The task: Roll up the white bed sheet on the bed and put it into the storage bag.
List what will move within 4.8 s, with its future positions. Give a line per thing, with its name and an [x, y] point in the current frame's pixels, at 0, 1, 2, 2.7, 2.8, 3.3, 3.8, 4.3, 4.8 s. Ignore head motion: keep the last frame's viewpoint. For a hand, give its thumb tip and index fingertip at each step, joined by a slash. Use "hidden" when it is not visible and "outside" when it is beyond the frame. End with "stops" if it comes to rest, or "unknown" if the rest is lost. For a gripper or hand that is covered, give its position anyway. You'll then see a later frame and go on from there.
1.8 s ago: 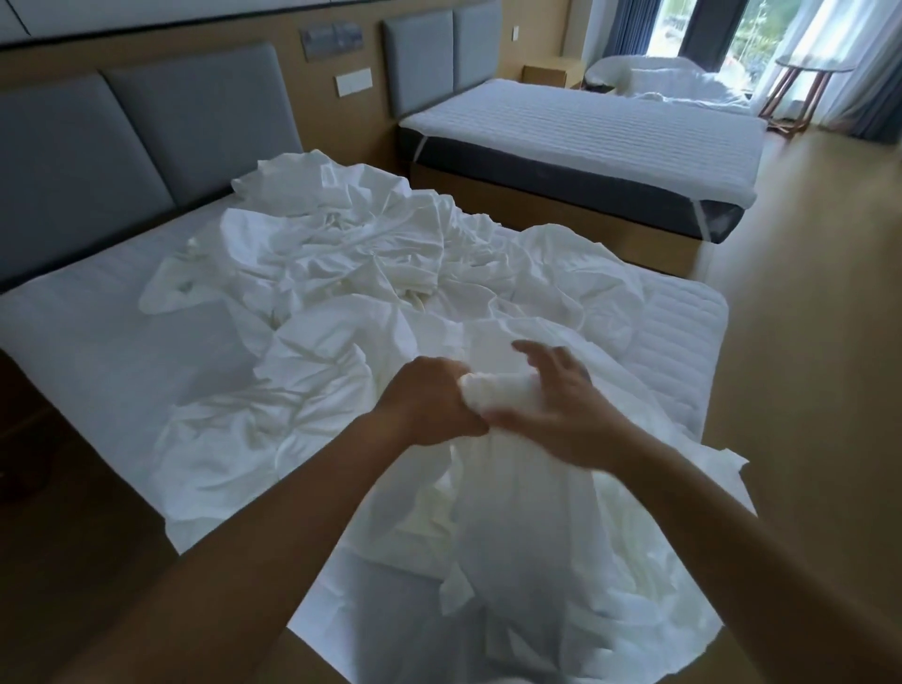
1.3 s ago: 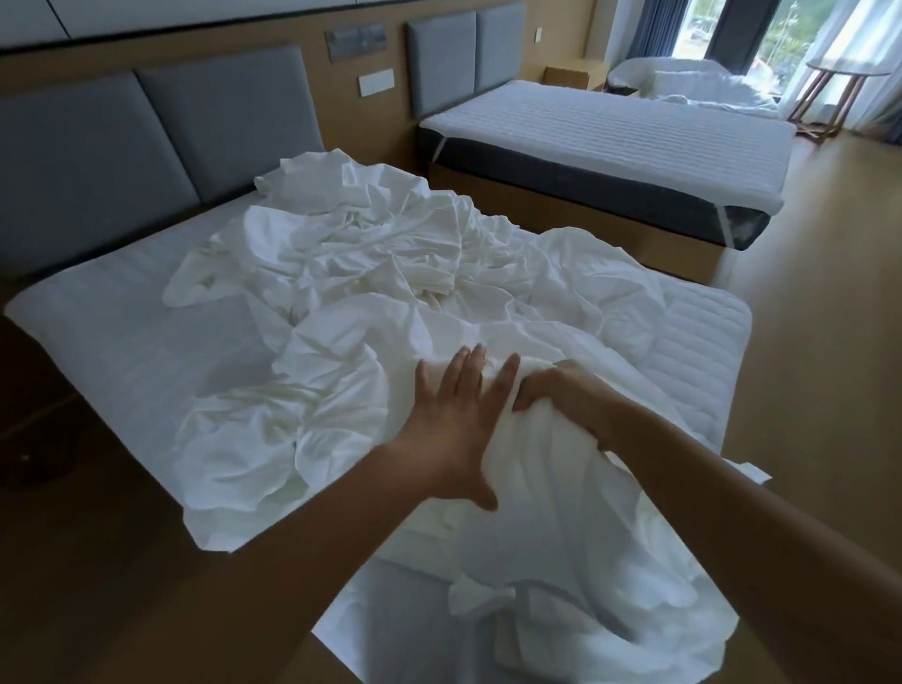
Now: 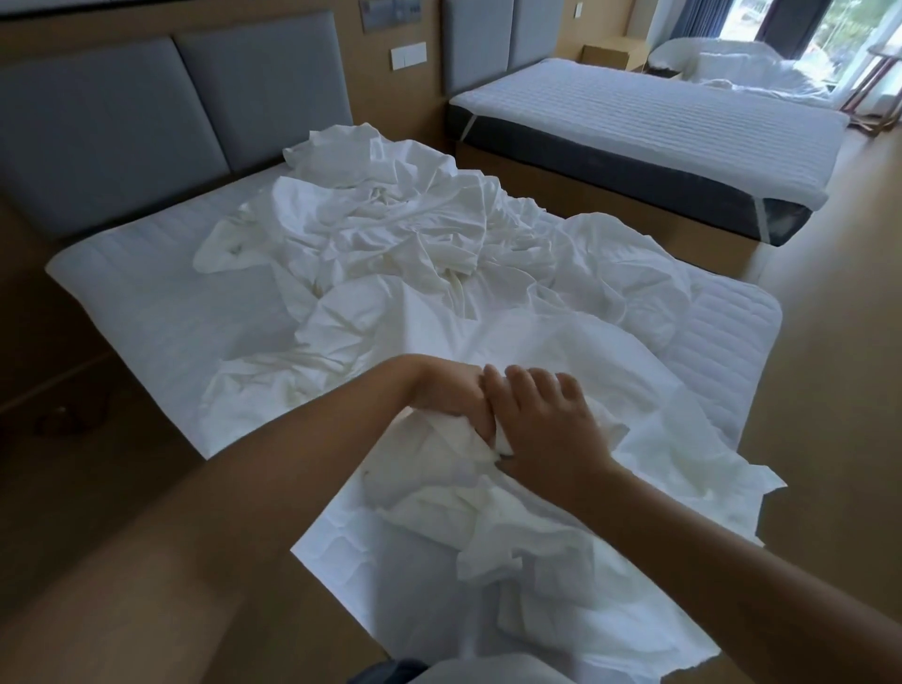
white bed sheet: [486, 451] [472, 459] [489, 482] [480, 476] [485, 481] [506, 492] [511, 486] [481, 502] [517, 501]
left hand: [490, 443]/[500, 432] [468, 440]/[477, 424] [481, 490]/[488, 369] [478, 461]/[486, 431] [490, 457]/[488, 371] [458, 462]/[471, 429] [487, 502]/[496, 399] [473, 471]/[481, 444] [500, 460]/[501, 390]
right hand: [499, 482]/[497, 381] [481, 426]/[477, 383] [484, 463]/[485, 440] [486, 450]/[485, 402] [507, 432]/[510, 413] [496, 473]/[506, 364] [516, 462]/[503, 437] [470, 524]/[488, 398] [533, 465]/[510, 455]

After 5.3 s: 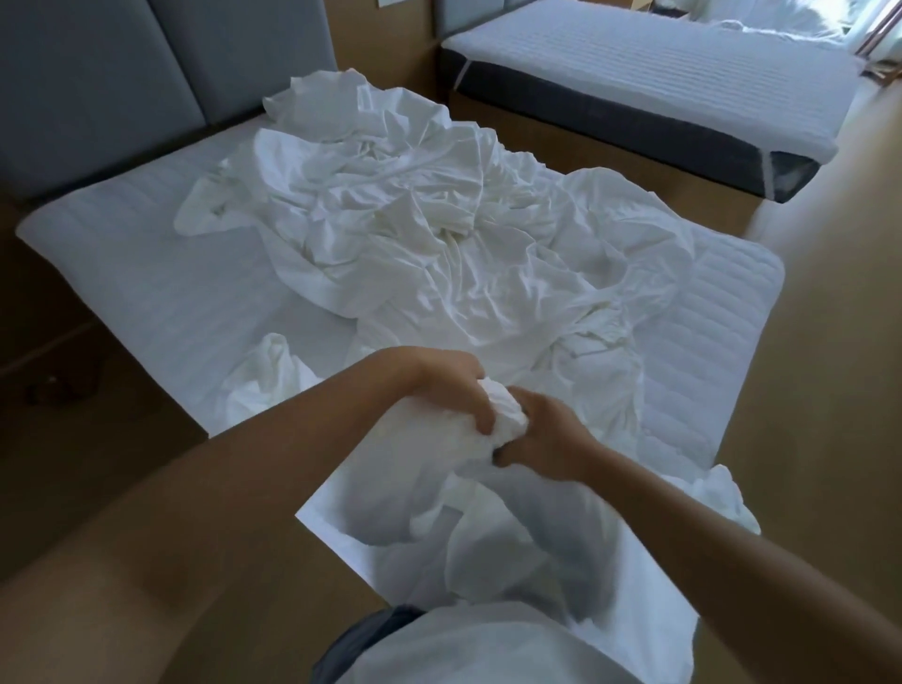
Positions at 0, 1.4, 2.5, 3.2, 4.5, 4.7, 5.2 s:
white bed sheet: [486, 487] [517, 498] [525, 496] [522, 504] [523, 486] [474, 482] [504, 467]
left hand: [493, 426]/[483, 403] [520, 483]/[534, 385] [520, 461]/[531, 402] [502, 511]/[538, 409] [505, 441]/[528, 390] [475, 415]/[491, 396] [486, 452]/[494, 326]
right hand: [485, 467]/[482, 415] [550, 450]/[519, 445] [549, 454]/[531, 453] [559, 460]/[528, 440] [549, 445]/[543, 425] [488, 472]/[517, 348] [547, 400]/[521, 384]

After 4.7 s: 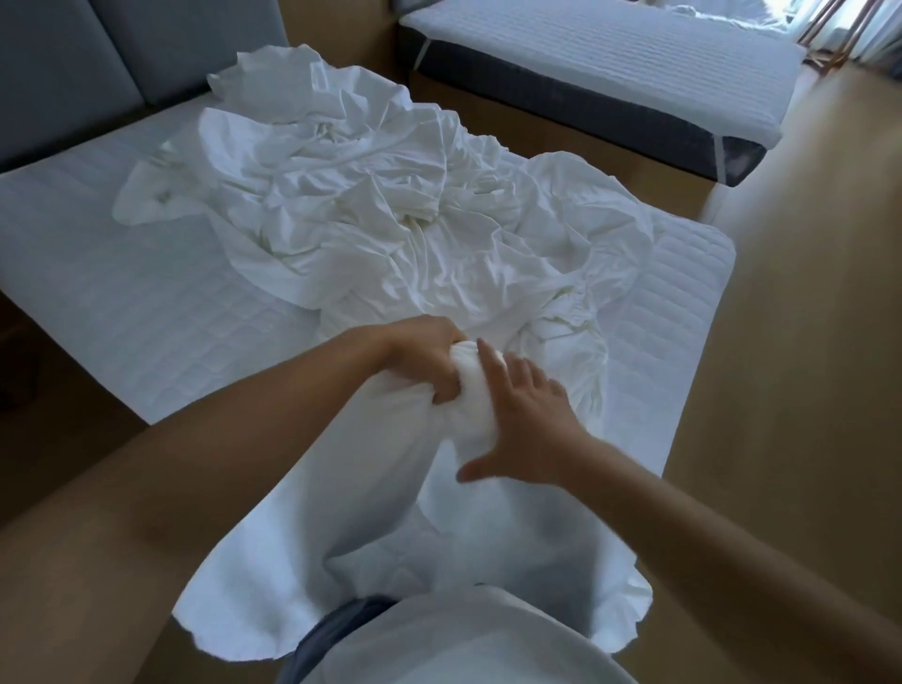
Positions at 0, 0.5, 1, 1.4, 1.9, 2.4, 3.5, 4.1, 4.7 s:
white bed sheet: [444, 472] [474, 455] [435, 470] [471, 452] [450, 424] [407, 390] [374, 410] [394, 414] [410, 441]
left hand: [443, 405]/[459, 384] [455, 442]/[460, 314] [420, 428]/[436, 406] [451, 449]/[463, 330] [426, 349]/[421, 313] [392, 305]/[393, 281] [352, 407]/[300, 371] [387, 410]/[342, 388] [420, 488]/[418, 432]
right hand: [458, 461]/[484, 335] [515, 387]/[488, 371] [458, 476]/[472, 355] [489, 396]/[470, 352] [465, 399]/[490, 308] [443, 327]/[466, 288] [399, 403]/[452, 404] [421, 407]/[428, 440] [412, 447]/[433, 464]

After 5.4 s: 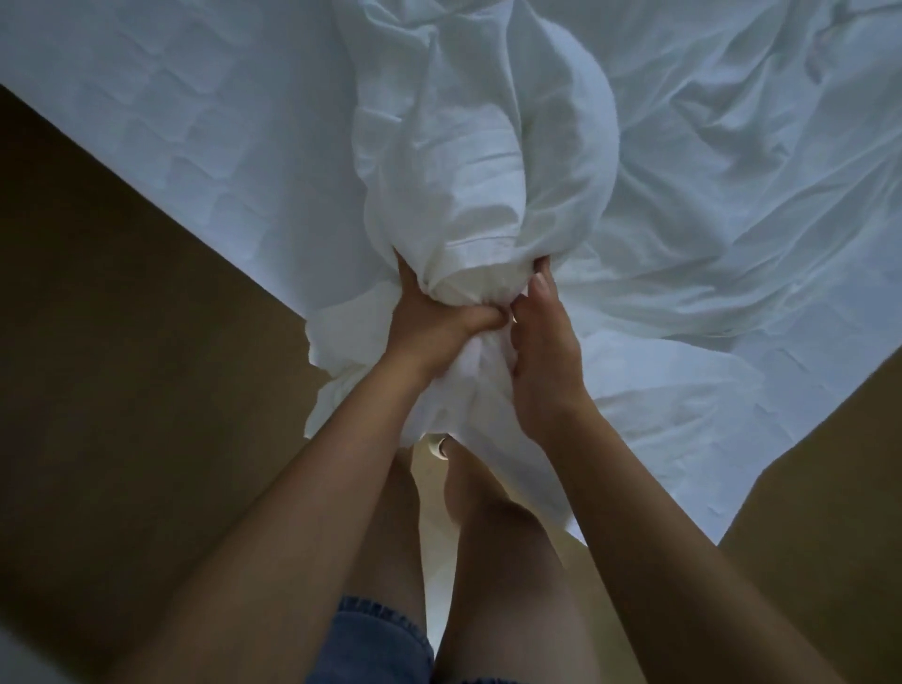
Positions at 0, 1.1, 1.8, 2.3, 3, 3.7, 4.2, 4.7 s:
white bed sheet: [486, 261] [288, 96] [359, 149] [280, 136] [144, 152] [224, 174] [205, 47] [210, 42]
left hand: [510, 313]/[444, 256] [303, 84]/[202, 120] [375, 153]/[368, 157] [273, 148]/[304, 145] [31, 106]/[121, 194] [136, 134]/[100, 197] [215, 66]/[132, 3] [273, 61]/[138, 19]
right hand: [516, 279]/[515, 245] [311, 146]/[358, 124] [441, 221]/[414, 288] [388, 140]/[348, 153] [157, 187]/[176, 176] [369, 95]/[409, 163] outside outside

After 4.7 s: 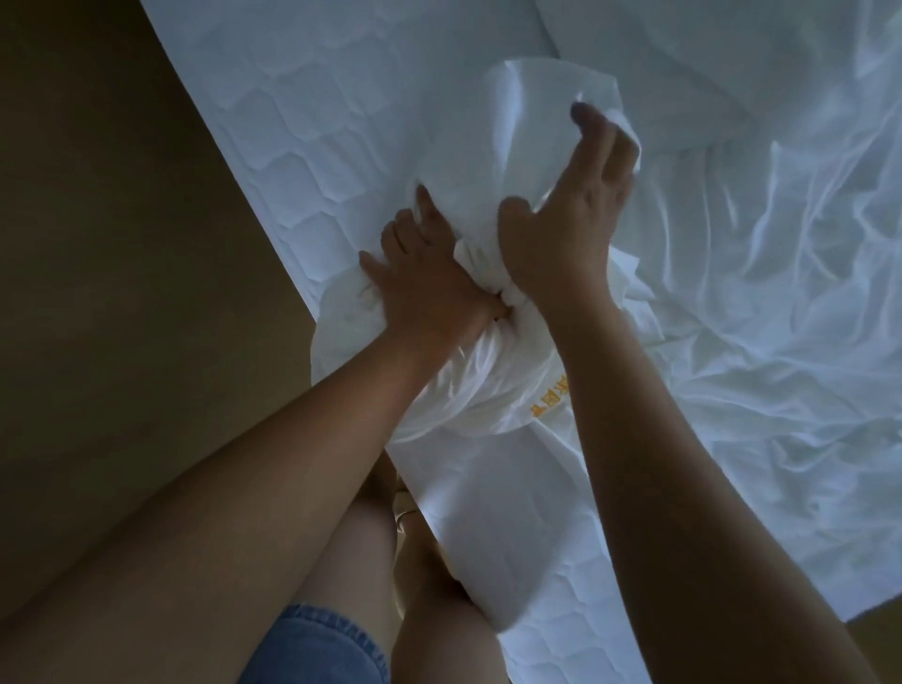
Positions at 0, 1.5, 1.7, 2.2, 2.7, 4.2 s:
white bed sheet: [486, 275] [458, 265] [466, 266] [464, 264] [461, 258] outside
left hand: [518, 295]/[413, 187] [489, 300]/[404, 188] [492, 282]/[394, 182] [477, 260]/[394, 175] [485, 268]/[398, 169] outside/[585, 550]
right hand: [518, 202]/[563, 109] [470, 199]/[482, 217] [480, 221]/[490, 223] [501, 262]/[503, 234] [483, 213]/[463, 237] outside

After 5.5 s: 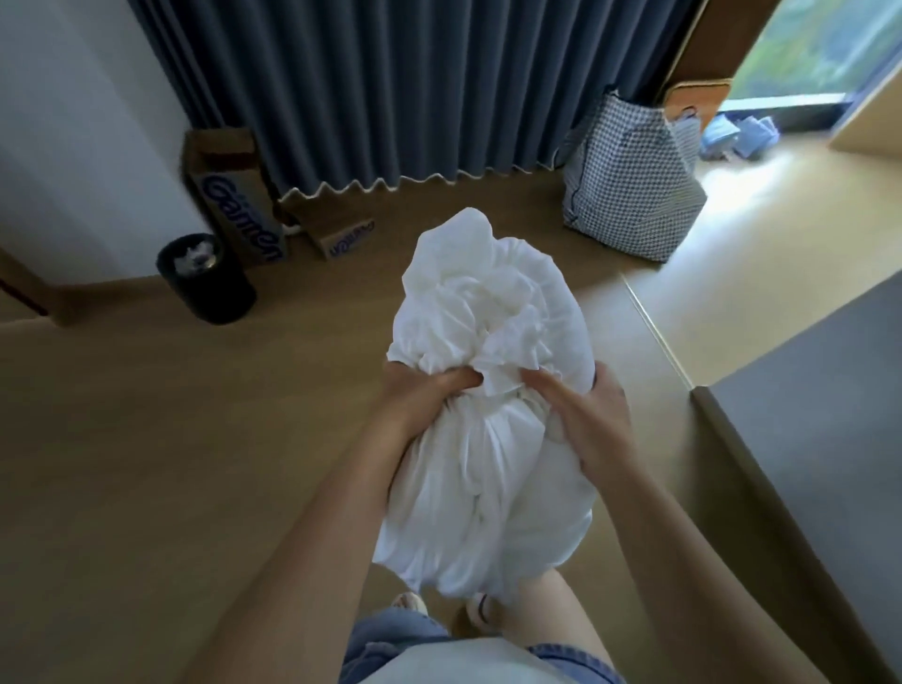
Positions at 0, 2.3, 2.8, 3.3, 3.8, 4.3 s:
white bed sheet: [486, 402] [658, 45] [642, 65] [621, 113] [610, 127] [618, 139]
houndstooth storage bag: [631, 181] [631, 181] [631, 181] [631, 181] [655, 187] [656, 176]
right hand: [522, 372]/[552, 364] [675, 21]/[685, 34] [670, 59]/[666, 72] [641, 135]/[641, 143] [628, 157]/[623, 162] [644, 141]/[645, 143]

